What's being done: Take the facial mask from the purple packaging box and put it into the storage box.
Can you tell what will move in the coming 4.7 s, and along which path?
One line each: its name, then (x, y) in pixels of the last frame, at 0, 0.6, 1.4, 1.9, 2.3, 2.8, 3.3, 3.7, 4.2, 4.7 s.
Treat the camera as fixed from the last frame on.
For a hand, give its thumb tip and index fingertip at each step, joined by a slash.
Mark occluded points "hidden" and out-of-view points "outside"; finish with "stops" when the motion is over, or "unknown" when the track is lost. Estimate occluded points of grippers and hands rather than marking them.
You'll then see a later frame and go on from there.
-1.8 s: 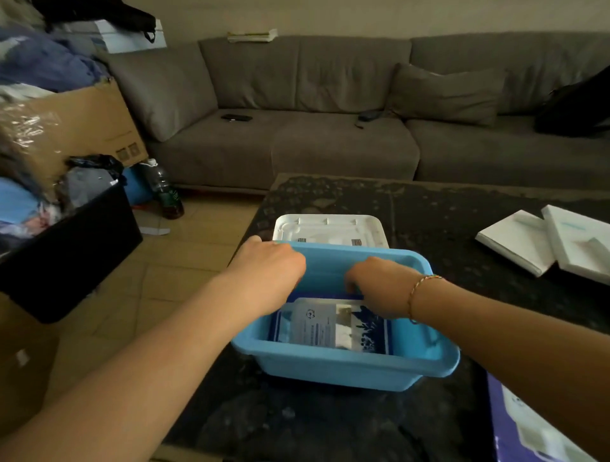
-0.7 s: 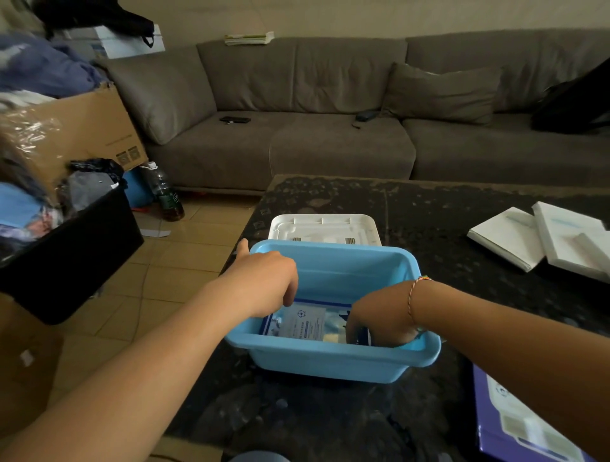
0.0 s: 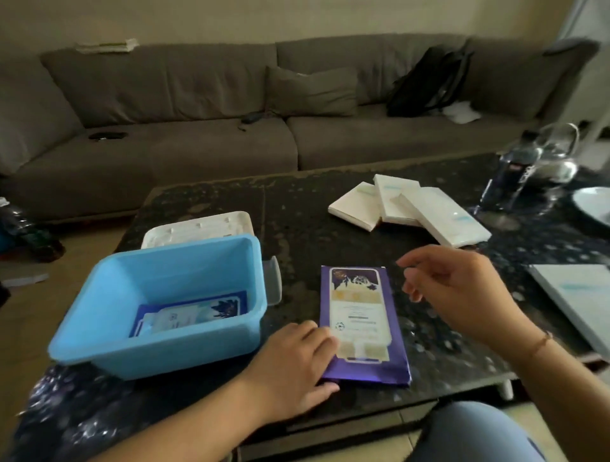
purple facial mask packet: hidden hidden (357, 321) (391, 366) (408, 329) (307, 240) (231, 223) (167, 244) (195, 296) (190, 316)
purple packaging box: (360, 322) (367, 300) (378, 286) (370, 293) (366, 312) stops
left hand: (339, 394)/(335, 350) (338, 300)/(334, 312) (352, 271)/(352, 282) (354, 315)/(356, 317) (350, 271)/(385, 301) (279, 239)/(309, 230) (118, 213)/(165, 208) (96, 249)/(97, 235) (128, 269)/(134, 260) (147, 328)/(168, 308)
right hand: (406, 272)/(397, 266) (431, 343)/(424, 338) (393, 321)/(377, 321) (418, 382)/(401, 383) (410, 255)/(403, 241) (334, 257)/(332, 259) (262, 183)/(254, 176) (181, 218)/(171, 216) (204, 261)/(197, 257) (211, 292)/(215, 285)

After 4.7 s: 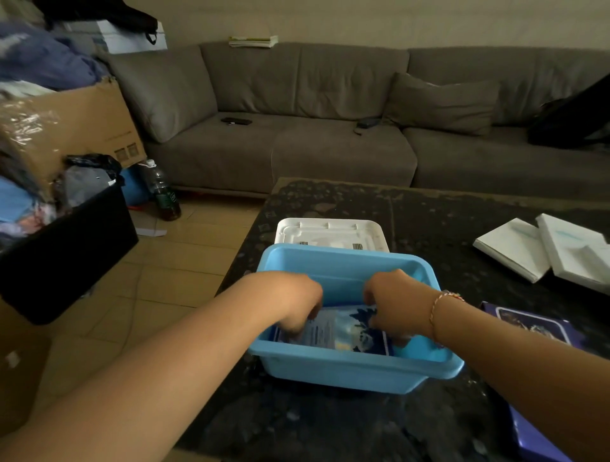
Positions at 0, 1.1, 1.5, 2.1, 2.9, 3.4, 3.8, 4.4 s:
purple facial mask packet: (335, 329) (298, 314) stops
purple packaging box: (539, 367) (539, 367) (558, 381) (608, 370) (600, 372) (586, 380) stops
left hand: (299, 330)/(313, 312) outside/(569, 428) (531, 437)/(527, 424) (584, 340)/(587, 343) (579, 384)/(584, 379) outside outside/(591, 299) (494, 272)/(470, 230)
right hand: (369, 312)/(367, 303) outside outside outside outside outside outside outside

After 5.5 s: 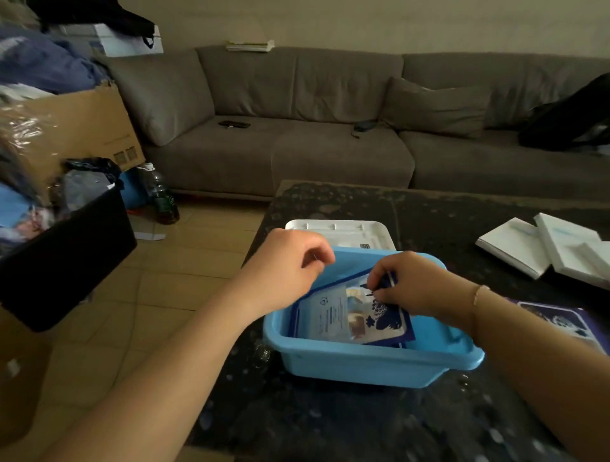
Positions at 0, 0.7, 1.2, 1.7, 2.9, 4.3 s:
purple facial mask packet: (351, 312) (357, 324) (353, 322) (300, 325) stops
purple packaging box: (564, 333) (564, 333) (564, 333) (564, 333) (570, 325) outside
left hand: (323, 262)/(338, 263) (315, 322)/(324, 312) (313, 322)/(327, 310) (504, 265)/(513, 260) (557, 388)/(532, 344) outside
right hand: (373, 291)/(367, 289) (389, 333)/(393, 331) (388, 335)/(392, 336) (537, 261)/(525, 257) (598, 385)/(586, 335) outside

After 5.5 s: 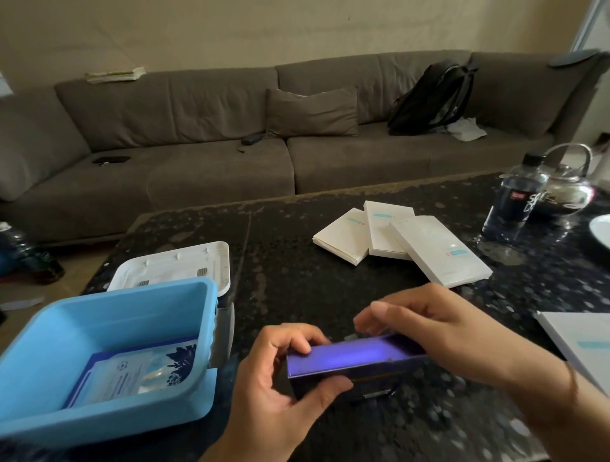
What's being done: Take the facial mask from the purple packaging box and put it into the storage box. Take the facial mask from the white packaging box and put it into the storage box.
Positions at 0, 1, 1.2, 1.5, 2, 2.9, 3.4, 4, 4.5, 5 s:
purple packaging box: (353, 364) (348, 371) (334, 340) (327, 290) (292, 275) stops
white packaging box: (440, 250) (440, 250) (440, 250) (440, 250) (440, 248) (425, 318) (357, 395) (324, 432) (319, 432) (314, 432)
left hand: (352, 380)/(311, 344) (364, 379)/(359, 351) (361, 362)/(350, 326) (355, 295)/(332, 280) (335, 318)/(329, 280) (417, 332)/(414, 273) (359, 444)/(352, 404) outside/(316, 398) (305, 454)/(307, 404) (300, 438)/(302, 403)
right hand: (365, 299)/(354, 332) (373, 374)/(355, 357) (364, 345)/(342, 323) (374, 309)/(361, 314) (405, 277)/(413, 252) (474, 326)/(431, 324) (411, 359)/(402, 343) (296, 416)/(315, 333) (315, 377)/(322, 355) (312, 379)/(319, 369)

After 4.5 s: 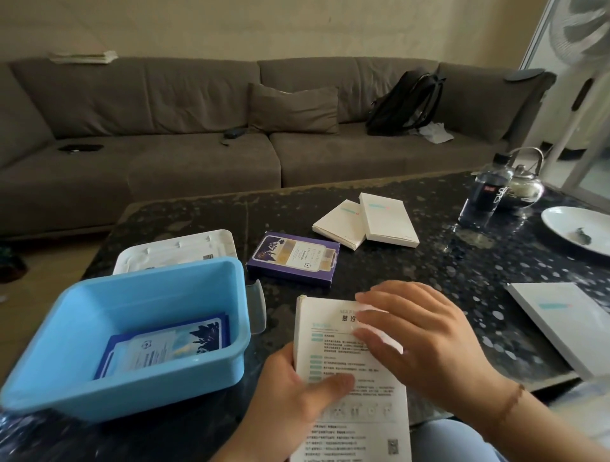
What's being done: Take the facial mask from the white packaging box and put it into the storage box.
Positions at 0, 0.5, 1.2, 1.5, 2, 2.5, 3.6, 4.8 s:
white packaging box: (351, 381) (342, 384) (343, 388) (346, 389) (346, 398) (360, 406) (357, 420) (362, 404)
left hand: (355, 388)/(346, 354) (342, 382)/(339, 355) (343, 382)/(341, 360) (349, 384)/(341, 362) (347, 397)/(345, 370) (345, 412)/(357, 377) (347, 427)/(359, 393) (349, 420)/(357, 381)
right hand: (357, 328)/(358, 312) (350, 333)/(352, 327) (351, 340)/(342, 322) (350, 337)/(348, 339) (374, 293)/(371, 308) (366, 306)/(364, 318) (400, 381)/(401, 379) (433, 389)/(418, 388)

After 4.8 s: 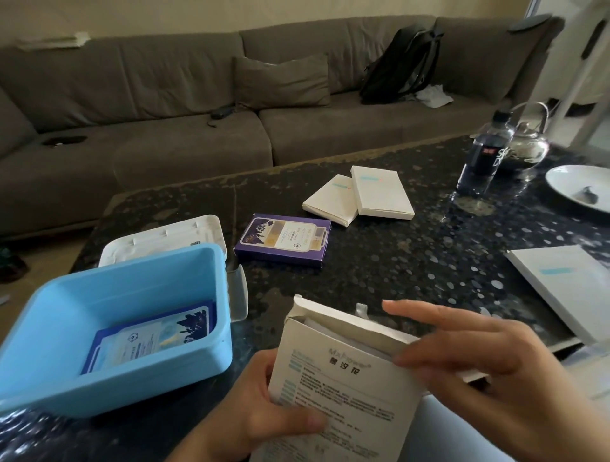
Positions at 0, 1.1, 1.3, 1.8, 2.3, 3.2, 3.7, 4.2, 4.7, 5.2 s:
white packaging box: (341, 391) (323, 310) (326, 314) (327, 319) (335, 300) (357, 307) (334, 295) stops
white facial mask packet: hidden hidden hidden hidden hidden (400, 402) (392, 390) (255, 364) (134, 290) (130, 336)
left hand: (331, 405)/(341, 364) (297, 302)/(306, 301) (300, 304)/(309, 302) (303, 312)/(312, 300) (321, 293)/(329, 287) (349, 359)/(355, 344) (371, 391)/(376, 391) (200, 315)/(216, 272) (80, 290)/(68, 273) (94, 324)/(113, 311)
right hand: (415, 372)/(399, 373) (378, 297)/(366, 299) (357, 316)/(350, 323) (344, 338)/(362, 356) (355, 301)/(361, 318) (434, 413)/(430, 414) unknown

